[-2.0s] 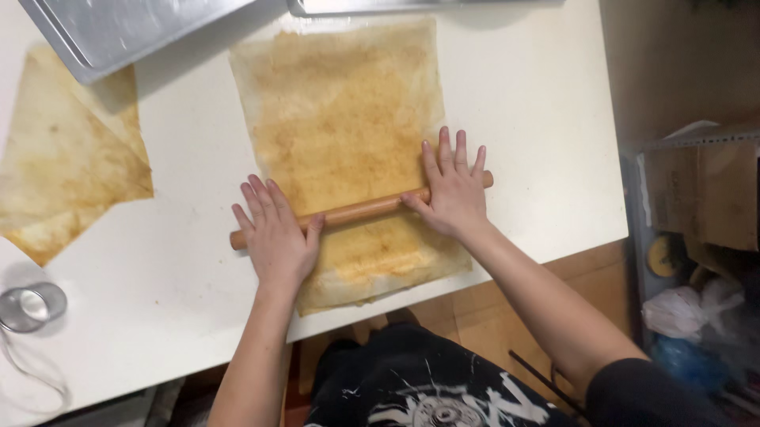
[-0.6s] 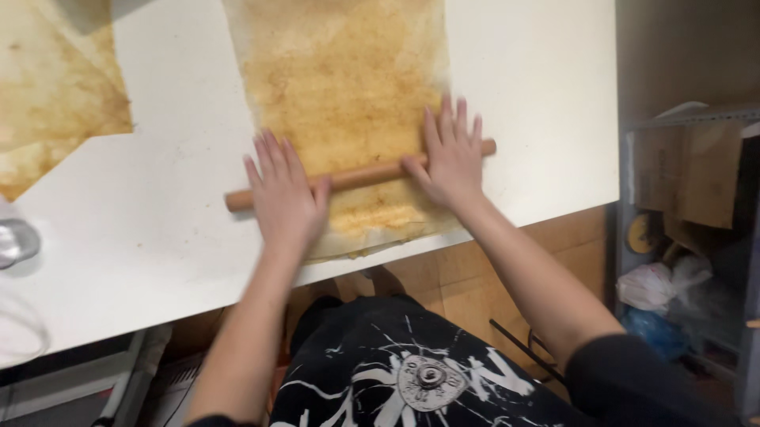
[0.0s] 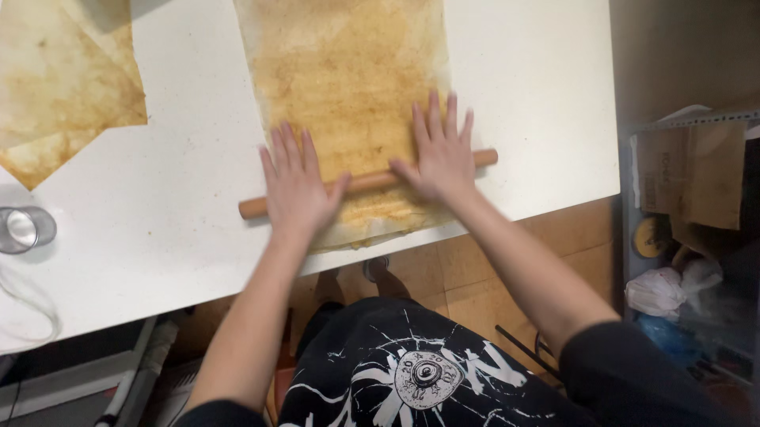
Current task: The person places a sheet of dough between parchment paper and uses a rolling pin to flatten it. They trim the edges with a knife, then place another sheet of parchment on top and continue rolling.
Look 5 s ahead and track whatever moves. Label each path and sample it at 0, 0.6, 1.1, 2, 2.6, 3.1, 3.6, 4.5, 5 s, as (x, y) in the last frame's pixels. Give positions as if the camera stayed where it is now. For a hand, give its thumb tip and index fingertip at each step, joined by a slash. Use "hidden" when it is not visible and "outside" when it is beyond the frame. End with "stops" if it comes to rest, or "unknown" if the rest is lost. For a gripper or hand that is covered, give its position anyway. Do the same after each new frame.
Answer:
wooden rolling pin: (369, 183) (369, 196) (364, 209) (358, 194) (358, 184) (382, 189) (377, 198) (390, 188) (403, 209)
left hand: (353, 169)/(302, 125) (347, 197)/(297, 155) (344, 220)/(292, 182) (336, 165)/(282, 129) (329, 150)/(286, 116) (348, 211)/(317, 174) (348, 181)/(295, 141) (365, 184)/(319, 142) (393, 251)/(348, 206)
right hand: (391, 162)/(418, 108) (390, 188)/(413, 131) (386, 207)/(410, 155) (371, 160)/(397, 107) (370, 141)/(396, 92) (417, 182)/(442, 139) (400, 167)/(434, 115) (407, 166)/(446, 117) (423, 226)/(454, 174)

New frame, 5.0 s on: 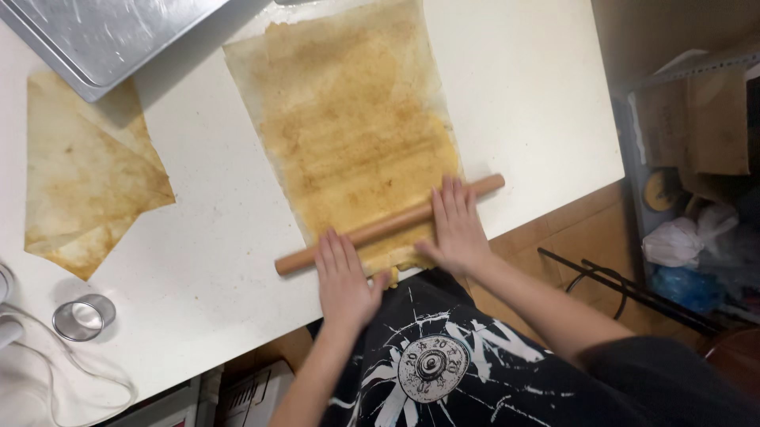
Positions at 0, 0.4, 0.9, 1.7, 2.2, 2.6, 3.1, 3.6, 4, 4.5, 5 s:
wooden rolling pin: (391, 224) (385, 205) (391, 220) (373, 190) (361, 190) (359, 199) (360, 184) (359, 187) (351, 163) (332, 165) (330, 163)
left hand: (388, 266)/(338, 231) (371, 221)/(324, 185) (384, 232)/(334, 195) (352, 168)/(305, 131) (326, 197)/(279, 167) (335, 203)/(282, 174) (336, 178)/(279, 147) (312, 186)/(282, 160) (303, 155)/(271, 124) (296, 143)/(227, 110) (280, 131)/(203, 106)
right hand: (414, 237)/(435, 182) (395, 194)/(420, 138) (400, 196)/(426, 141) (382, 143)/(407, 90) (383, 175)/(402, 122) (375, 179)/(397, 123) (374, 148)/(402, 91) (400, 185)/(421, 142) (378, 148)/(392, 100) (351, 139)/(379, 69) (346, 133)/(369, 62)

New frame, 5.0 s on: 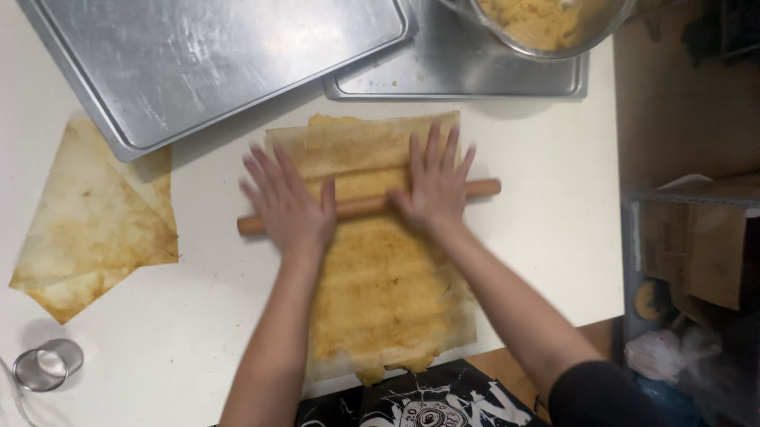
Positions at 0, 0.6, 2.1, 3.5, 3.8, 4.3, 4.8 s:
wooden rolling pin: (369, 205) (380, 232) (404, 239) (416, 250) (424, 275) (423, 259) (421, 259)
left hand: (333, 172)/(271, 142) (352, 230)/(302, 205) (368, 240)/(328, 208) (352, 196)/(334, 166) (365, 244)/(344, 219) (356, 217)/(336, 199) (354, 218)/(335, 200)
right hand: (386, 182)/(417, 126) (400, 226)/(429, 177) (439, 221)/(462, 184) (460, 192)/(474, 159) (501, 311)/(500, 302) (463, 324)/(482, 287) (483, 310)/(479, 296)

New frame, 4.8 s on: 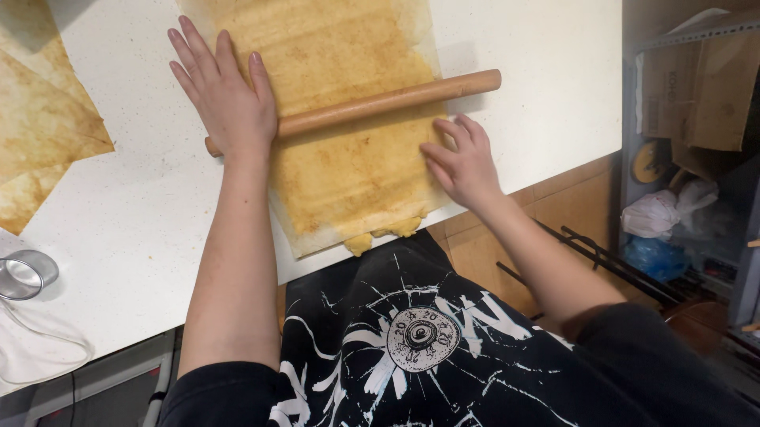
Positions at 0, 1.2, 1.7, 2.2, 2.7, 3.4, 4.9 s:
wooden rolling pin: (355, 110) (348, 123) (347, 123) (345, 123) (346, 123) (350, 119) (356, 128)
left hand: (252, 56)/(224, 34) (252, 64)/(228, 47) (251, 63)/(226, 46) (249, 63)/(224, 46) (248, 62)/(225, 47) (249, 58)/(227, 43) (295, 102)/(238, 63)
right hand: (431, 164)/(426, 147) (429, 169)/(422, 160) (427, 171)/(416, 164) (428, 164)/(409, 167) (425, 166)/(419, 159) (422, 197)/(422, 161) (397, 97)/(423, 35)

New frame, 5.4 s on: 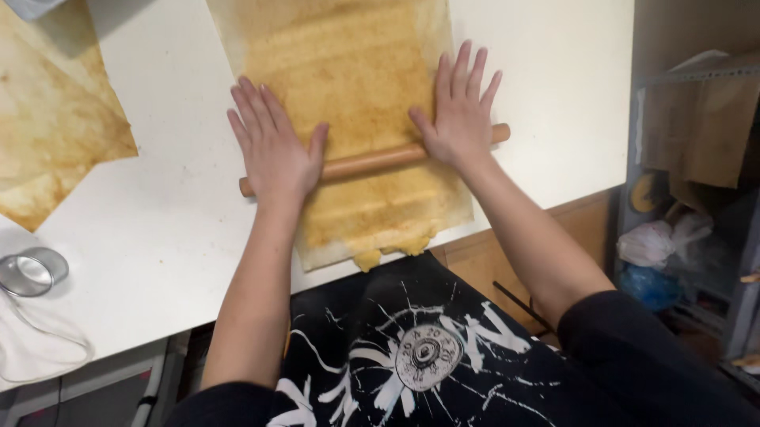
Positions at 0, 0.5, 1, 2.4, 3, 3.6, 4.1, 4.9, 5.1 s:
wooden rolling pin: (375, 160) (376, 172) (390, 188) (352, 97) (344, 70) outside (323, 32) (322, 10) (354, 81)
left hand: (325, 145)/(264, 112) (335, 153)/(272, 115) (352, 200)/(315, 164) (330, 135)/(263, 95) (304, 124)/(245, 84) outside (281, 53)/(214, 10) (275, 12)/outside (326, 138)/(268, 103)
right hand: (415, 126)/(451, 76) (410, 127)/(450, 74) (431, 171)/(450, 128) (389, 109)/(423, 51) (405, 98)/(444, 35) outside (396, 35)/outside outside (400, 123)/(428, 67)

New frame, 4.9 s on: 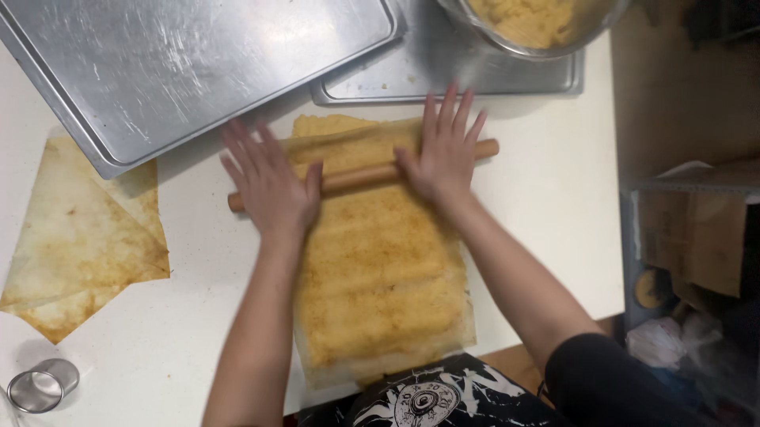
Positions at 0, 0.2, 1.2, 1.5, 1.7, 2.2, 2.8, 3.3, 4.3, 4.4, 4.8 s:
wooden rolling pin: (365, 176) (382, 212) (515, 226) (530, 226) (536, 237) (527, 259) stops
stained parchment sheet: (374, 247) (374, 247) (374, 247) (374, 247) (374, 247) (374, 247) (380, 267) (423, 381) (195, 229) (204, 225) (254, 247)
left hand: (317, 156)/(257, 123) (348, 251)/(301, 220) (362, 342)/(338, 315) (421, 283)/(402, 250) (416, 296)/(395, 260) (397, 303)/(367, 276) (345, 407)/(320, 388) (396, 379)/(393, 358) (195, 271)/(156, 241) (212, 271)/(171, 245) (264, 287)/(224, 267)
right hand: (399, 142)/(436, 94) (415, 238)/(439, 192) (521, 277)/(539, 266) (521, 258)/(538, 249) (522, 269)/(541, 247) (466, 203)/(465, 185) (438, 213)/(436, 206) outside (410, 335)/(409, 331) (420, 317)/(418, 313) (419, 296)/(418, 288)

